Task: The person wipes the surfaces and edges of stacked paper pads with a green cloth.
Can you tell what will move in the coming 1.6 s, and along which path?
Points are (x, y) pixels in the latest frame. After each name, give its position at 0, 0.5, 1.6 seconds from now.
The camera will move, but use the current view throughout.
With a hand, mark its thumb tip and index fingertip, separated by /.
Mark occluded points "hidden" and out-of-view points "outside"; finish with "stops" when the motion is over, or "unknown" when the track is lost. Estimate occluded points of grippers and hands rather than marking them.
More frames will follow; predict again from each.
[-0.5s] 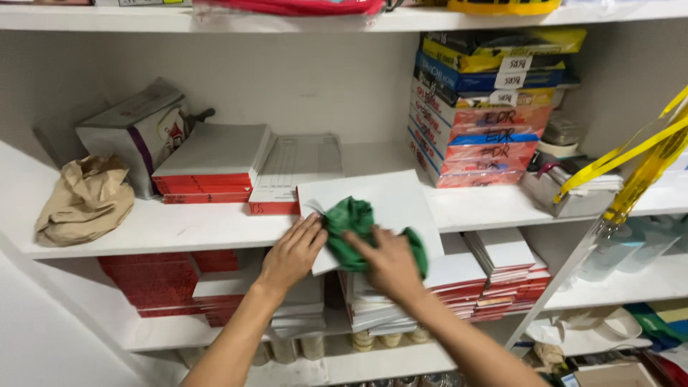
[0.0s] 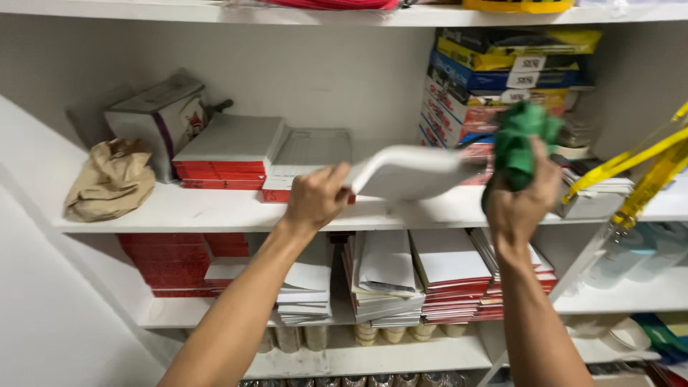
green cloth: (523, 142) (402, 165) (345, 178)
white paper pad with red binding: (414, 174) (338, 196) (325, 212)
left hand: (348, 191)/(346, 182) (304, 176)/(300, 184) (294, 200)/(283, 193)
right hand: (507, 179)/(529, 147) (406, 200)/(403, 166) (343, 206)/(337, 181)

